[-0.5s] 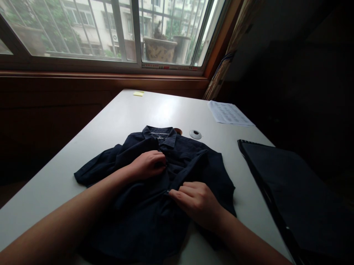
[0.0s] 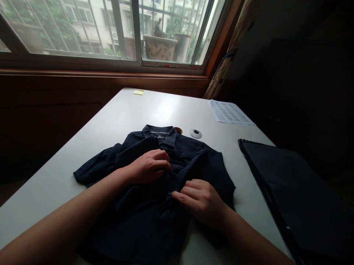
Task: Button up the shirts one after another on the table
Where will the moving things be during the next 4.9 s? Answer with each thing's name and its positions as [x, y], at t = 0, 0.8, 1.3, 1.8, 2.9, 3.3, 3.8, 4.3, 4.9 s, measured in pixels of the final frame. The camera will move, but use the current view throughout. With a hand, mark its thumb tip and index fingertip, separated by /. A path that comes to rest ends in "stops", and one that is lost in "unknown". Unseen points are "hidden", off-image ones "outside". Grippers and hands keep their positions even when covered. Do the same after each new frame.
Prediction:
left hand: [163, 170]/[171, 171] [164, 193]/[168, 192] [164, 191]/[164, 192] [167, 189]/[165, 189] [165, 180]/[161, 178] stops
right hand: [178, 197]/[174, 196] [178, 196]/[177, 196] [175, 198]/[175, 200] [176, 196]/[176, 197] [184, 187]/[175, 188] [193, 186]/[184, 187] [190, 190]/[182, 190] [188, 190]/[182, 191] [184, 190]/[179, 189]

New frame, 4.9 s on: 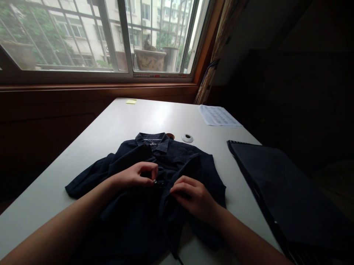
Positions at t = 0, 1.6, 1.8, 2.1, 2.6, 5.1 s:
navy button-up shirt: [148, 196] [152, 197] [152, 196] [154, 202] [156, 205] [32, 173]
right hand: [176, 195]/[171, 193] [183, 233]/[177, 233] outside outside [195, 176]/[191, 165] [178, 184]/[171, 176]

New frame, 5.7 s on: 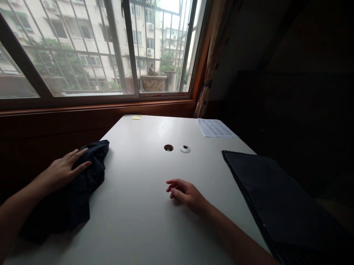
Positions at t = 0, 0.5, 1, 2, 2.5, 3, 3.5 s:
navy button-up shirt: [66, 193] [68, 194] [64, 193] [51, 193] stops
dark grey polo shirt with white trim: [275, 200] [275, 200] [275, 200] [275, 200] [281, 200] [257, 193] [157, 188]
left hand: [84, 161]/[83, 149] [100, 167]/[99, 153] unknown
right hand: [172, 191]/[167, 184] [172, 193]/[166, 191] [174, 193]/[167, 190] [240, 176]/[245, 170] [253, 182]/[253, 181] [243, 160]/[242, 157] [161, 175]/[163, 162]

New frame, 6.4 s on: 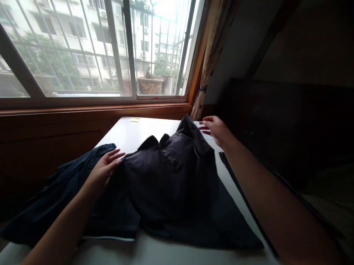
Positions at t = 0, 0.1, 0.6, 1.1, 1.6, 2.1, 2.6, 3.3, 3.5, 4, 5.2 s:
dark grey polo shirt with white trim: [169, 188] [165, 193] [165, 192] [176, 216] [172, 213] [173, 206] stops
left hand: [123, 160]/[121, 150] [124, 160]/[122, 151] [169, 222]/[177, 217] outside [157, 174]/[159, 175] [159, 179]/[164, 174] [166, 179]/[166, 179] [164, 174]/[163, 177] [165, 174]/[164, 177] [165, 177]/[163, 179] [163, 178]/[163, 176]
right hand: [201, 120]/[204, 119] [196, 132]/[199, 130] [199, 191]/[193, 185] [220, 211]/[212, 213] [168, 177]/[163, 173] [171, 177]/[168, 175] [169, 179]/[167, 176] [168, 180]/[168, 176] [168, 179]/[167, 175] [167, 180]/[169, 176] [167, 177]/[171, 175]

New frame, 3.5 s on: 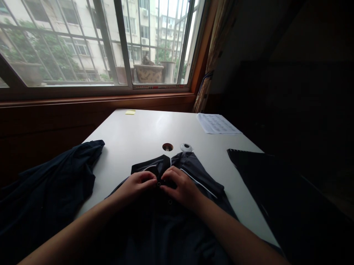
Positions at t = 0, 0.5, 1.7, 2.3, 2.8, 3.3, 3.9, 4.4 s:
right hand: [162, 186]/[162, 181] [162, 186]/[164, 182] [162, 184]/[167, 181] [163, 185]/[166, 183] [163, 187]/[165, 184] [166, 186]/[162, 183] [169, 181]/[165, 179] [172, 176]/[169, 173]

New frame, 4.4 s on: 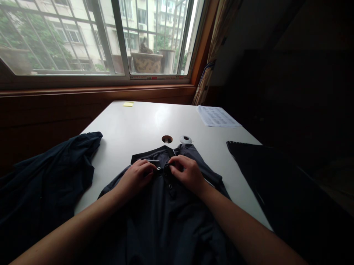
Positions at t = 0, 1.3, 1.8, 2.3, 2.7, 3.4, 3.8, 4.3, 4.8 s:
left hand: [153, 172]/[157, 172] [156, 174]/[159, 171] [155, 173]/[157, 171] [155, 173]/[157, 171] [155, 173]/[157, 170] [157, 180]/[162, 179] [159, 186]/[165, 186] [159, 180]/[159, 178] [162, 177]/[160, 179]
right hand: [171, 167]/[169, 164] [170, 169]/[168, 166] [169, 175]/[165, 172] [169, 174]/[164, 172] [168, 174]/[163, 173] [169, 171]/[168, 169] [170, 168]/[167, 165] [169, 169]/[166, 166] [166, 171]/[163, 166]

